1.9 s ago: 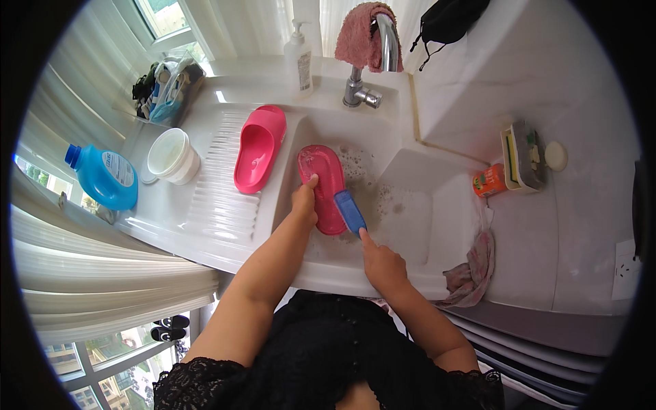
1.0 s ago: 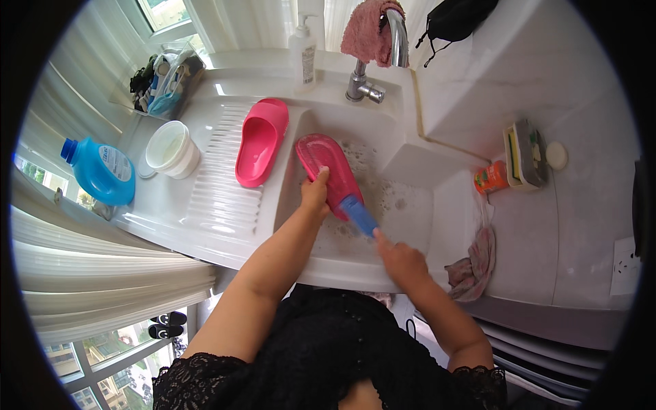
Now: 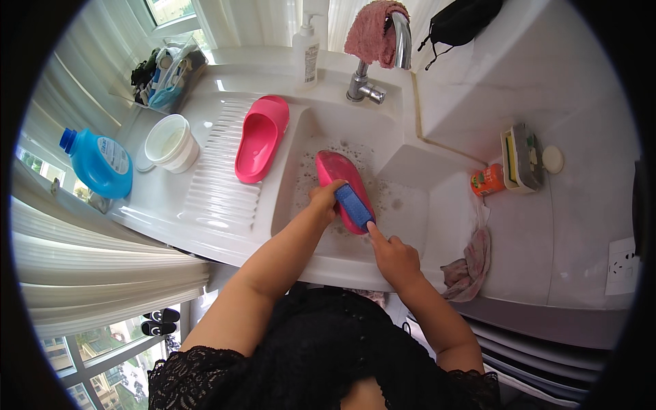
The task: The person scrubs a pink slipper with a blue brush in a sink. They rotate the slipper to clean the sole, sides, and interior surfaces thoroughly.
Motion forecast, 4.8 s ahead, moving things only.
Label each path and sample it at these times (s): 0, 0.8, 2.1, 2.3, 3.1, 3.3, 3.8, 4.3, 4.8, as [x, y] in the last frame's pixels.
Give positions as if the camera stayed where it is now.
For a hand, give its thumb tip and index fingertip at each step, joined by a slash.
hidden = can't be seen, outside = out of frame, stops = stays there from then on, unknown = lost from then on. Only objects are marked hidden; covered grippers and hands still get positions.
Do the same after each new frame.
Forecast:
blue scrub brush: [359, 212] [363, 232] [401, 217] [384, 223] [351, 230] [382, 231] [392, 217] [365, 221] [367, 194]
left hand: [340, 180]/[333, 183] [341, 178]/[342, 181] [334, 180]/[338, 182] [330, 179]/[335, 181] [340, 184]/[344, 186] [337, 181]/[342, 183] [339, 180]/[346, 184] [336, 175]/[341, 177] [319, 165]/[342, 174]
right hand: [377, 248]/[373, 228] [390, 260]/[382, 243] [411, 239]/[408, 227] [405, 241]/[401, 228] [394, 245]/[375, 237] [412, 243]/[393, 236] [415, 231]/[406, 221] [390, 245]/[385, 228] [382, 228]/[378, 210]

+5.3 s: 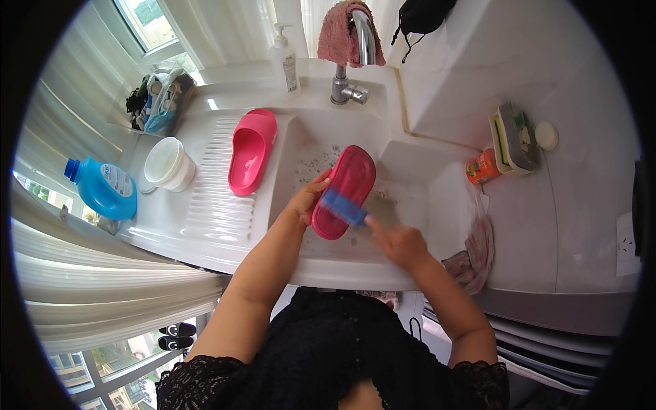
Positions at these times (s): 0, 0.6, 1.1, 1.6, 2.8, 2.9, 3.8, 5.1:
pink slipper: [344, 192] [345, 190] [344, 191] [325, 187] [330, 176] [330, 176] [323, 190] [340, 187]
blue scrub brush: [351, 211] [353, 200] [351, 172] [365, 206] [365, 164] [367, 164] [357, 188] [394, 165]
left hand: [328, 176]/[336, 168] [329, 180]/[334, 166] [337, 186]/[333, 164] [318, 188]/[300, 162] [329, 193]/[320, 160] [330, 193]/[321, 161] [322, 195]/[323, 165] [347, 205]/[330, 169]
right hand: [381, 235]/[371, 216] [382, 220]/[374, 203] [371, 205]/[368, 187] [378, 215]/[376, 205] [376, 198]/[376, 177] [377, 196]/[378, 177] [369, 216]/[370, 197] [375, 173]/[380, 168]

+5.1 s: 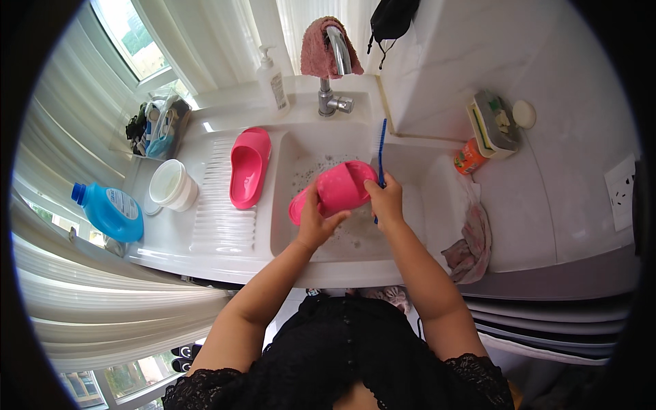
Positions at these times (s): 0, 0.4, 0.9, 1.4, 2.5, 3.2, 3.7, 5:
pink slipper: [333, 193] [318, 209] [321, 209] [320, 210] [326, 208] [332, 206] [324, 204] [335, 198]
blue scrub brush: [381, 166] [363, 206] [331, 185] [327, 193] [339, 171] [346, 166] [327, 199] [361, 176]
left hand: [342, 209]/[322, 177] [312, 192]/[304, 183] [318, 188]/[304, 185] [313, 188]/[303, 186] [316, 186]/[308, 183] [323, 188]/[315, 182] [317, 187]/[310, 180] [324, 181]/[328, 180]
right hand: [364, 175]/[369, 171] [369, 216]/[369, 207] [345, 218]/[342, 202] [335, 226]/[335, 210] [346, 201]/[348, 187] [346, 204]/[347, 187] [341, 227]/[340, 209] [373, 194]/[368, 184]

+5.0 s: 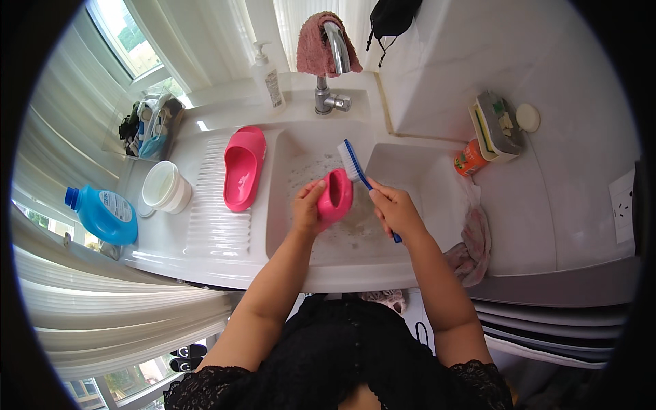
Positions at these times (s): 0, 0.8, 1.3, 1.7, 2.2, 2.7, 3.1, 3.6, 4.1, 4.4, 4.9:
pink slipper: [333, 199] [324, 199] [325, 198] [328, 200] [328, 206] [311, 198] [307, 202] [318, 191] [323, 192] [314, 191] [324, 200]
blue scrub brush: [361, 177] [351, 190] [354, 199] [357, 198] [356, 191] [352, 204] [321, 207] [317, 206] [370, 212] [330, 208] [329, 188]
left hand: [322, 182]/[326, 180] [318, 179]/[320, 178] [313, 179]/[317, 179] [316, 180]/[319, 180] [326, 196]/[319, 186] [306, 192]/[307, 181] [307, 188]/[308, 180] [307, 182]/[307, 175] [312, 179]/[310, 171] [308, 182]/[307, 174] [315, 183]/[316, 177]
right hand: [373, 197]/[368, 185] [365, 217]/[363, 196] [367, 229]/[365, 207] [369, 228]/[368, 204] [371, 211]/[366, 197] [368, 237]/[364, 217] [340, 237]/[336, 215] [337, 244]/[333, 222] [372, 221]/[372, 213] [353, 236]/[350, 216] [345, 231]/[341, 207]

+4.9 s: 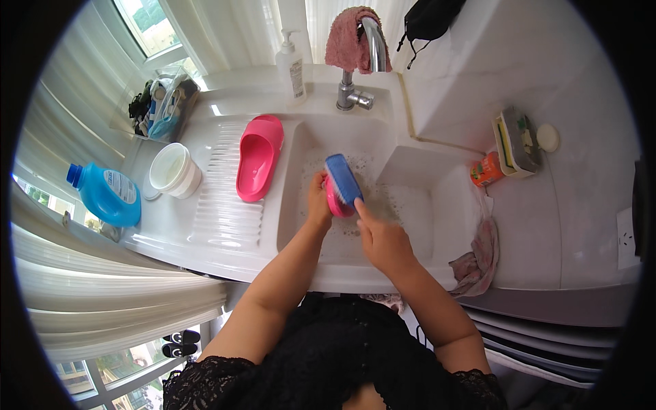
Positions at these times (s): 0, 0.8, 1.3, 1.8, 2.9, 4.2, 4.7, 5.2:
blue scrub brush: [347, 187] [345, 178] [377, 186] [373, 207] [343, 202] [386, 213] [338, 209] [358, 185]
left hand: [330, 179]/[331, 173] [333, 179]/[330, 170] [337, 178]/[335, 170] [317, 174]/[317, 168] [326, 177]/[323, 170] [324, 176]/[325, 171] [326, 180]/[332, 175] [340, 184]/[345, 181]
right hand: [360, 232]/[357, 207] [356, 219]/[354, 195] [382, 207]/[381, 196] [389, 242]/[385, 220] [360, 240]/[357, 217] [396, 232]/[391, 222] [359, 244]/[354, 219] [370, 231]/[366, 206]

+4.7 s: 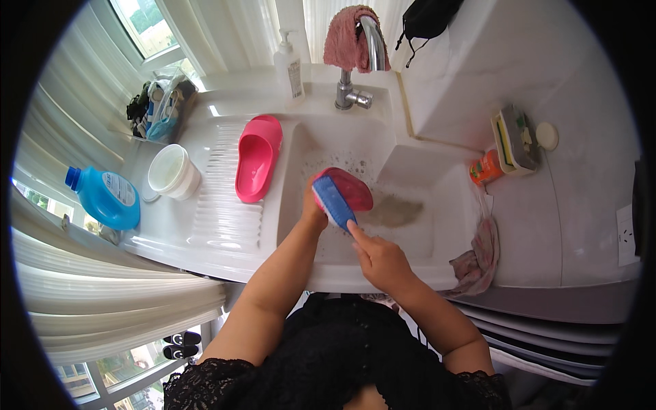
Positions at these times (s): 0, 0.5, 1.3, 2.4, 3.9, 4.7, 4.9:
pink slipper: [343, 192] [348, 204] [343, 197] [344, 194] [337, 208] [345, 209] [344, 188]
blue scrub brush: [338, 209] [358, 185] [379, 190] [344, 197] [339, 198] [341, 196] [368, 207]
left hand: [326, 180]/[331, 175] [339, 183]/[344, 181] [328, 181]/[334, 176] [327, 179]/[333, 175] [324, 176]/[335, 179] [332, 181]/[337, 178] [335, 179]/[331, 170]
right hand: [359, 243]/[354, 219] [370, 230]/[366, 205] [389, 220]/[387, 204] [366, 236]/[358, 214] [370, 238]/[355, 218] [366, 234]/[355, 212] [385, 247]/[382, 223]

